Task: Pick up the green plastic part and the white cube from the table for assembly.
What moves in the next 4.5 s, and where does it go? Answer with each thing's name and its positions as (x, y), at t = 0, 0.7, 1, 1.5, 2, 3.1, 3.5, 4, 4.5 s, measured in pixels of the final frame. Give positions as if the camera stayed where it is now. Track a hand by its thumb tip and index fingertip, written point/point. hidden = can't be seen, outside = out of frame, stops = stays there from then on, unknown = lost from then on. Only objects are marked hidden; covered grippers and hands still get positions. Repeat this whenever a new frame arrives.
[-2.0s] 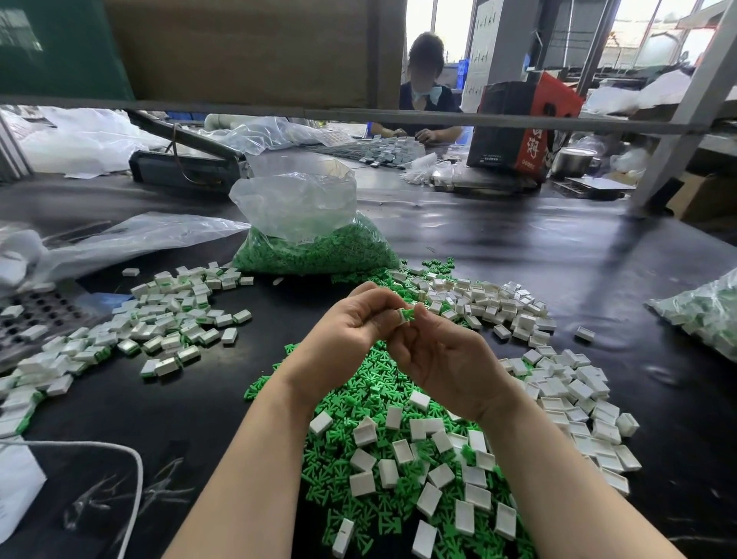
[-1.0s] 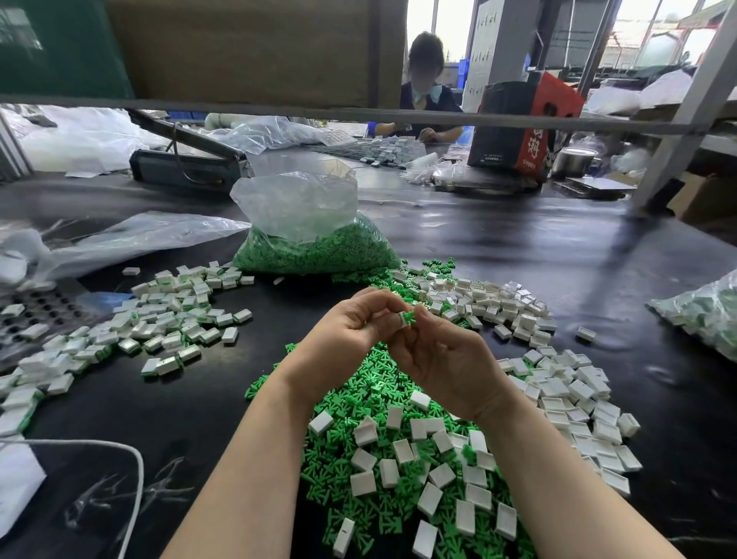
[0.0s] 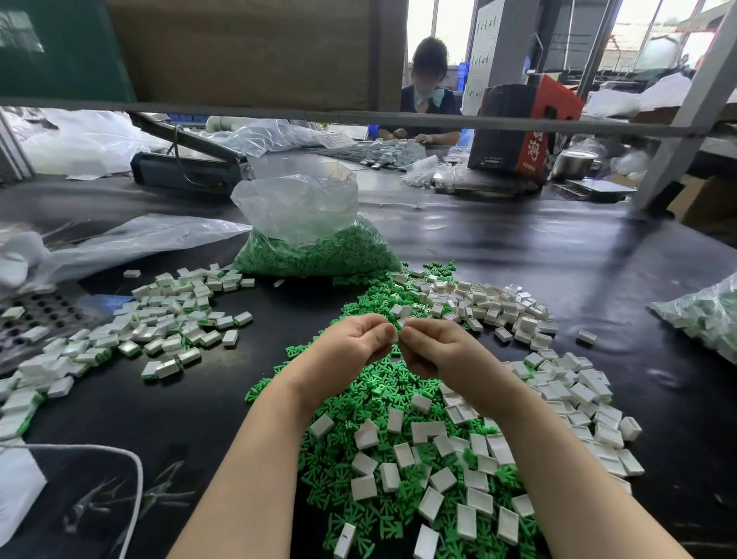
small green and white plastic assembly: (397, 332) (397, 328) (396, 327) (400, 324) (403, 318) hidden hidden (401, 318) hidden
left hand: (395, 328)/(395, 347) (393, 337)/(378, 354) (394, 326)/(384, 347) (398, 325)/(402, 320) (398, 319)/(406, 310) (399, 327)/(404, 330) (399, 325)/(407, 330) (396, 326)/(408, 328) (401, 328)/(400, 336)
right hand: (399, 334)/(407, 356) (390, 342)/(403, 362) (396, 330)/(403, 352) (421, 294)/(392, 351) (407, 299)/(388, 331) (397, 312)/(368, 317) (399, 304)/(369, 318) (402, 301)/(379, 339) (396, 318)/(370, 317)

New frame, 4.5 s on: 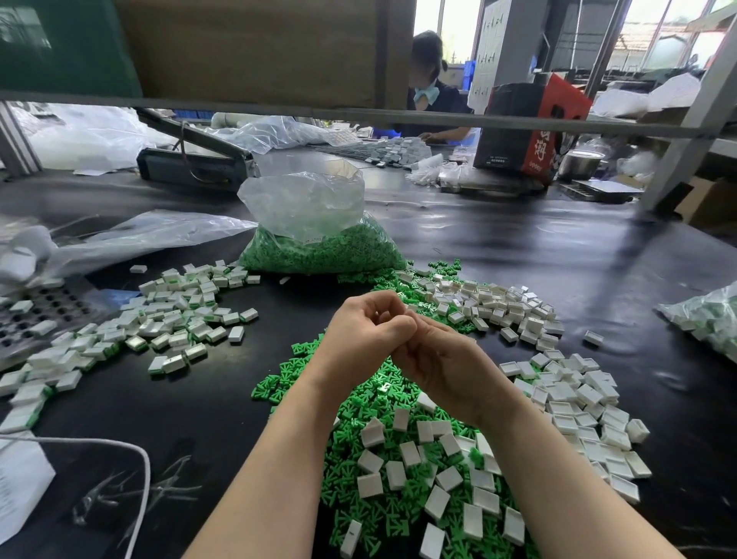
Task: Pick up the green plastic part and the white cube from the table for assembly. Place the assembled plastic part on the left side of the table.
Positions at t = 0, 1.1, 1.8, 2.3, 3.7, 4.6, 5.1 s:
left hand: (408, 326)/(407, 334) (404, 325)/(405, 333) (406, 325)/(409, 333) (411, 328)/(410, 335) (344, 310)/(346, 314) (227, 306)/(249, 296) (394, 315)/(401, 319)
right hand: (404, 317)/(377, 315) (404, 308)/(375, 328) (406, 309)/(381, 331) (401, 321)/(378, 322) (426, 308)/(419, 334) (452, 356)/(468, 343) (414, 331)/(421, 320)

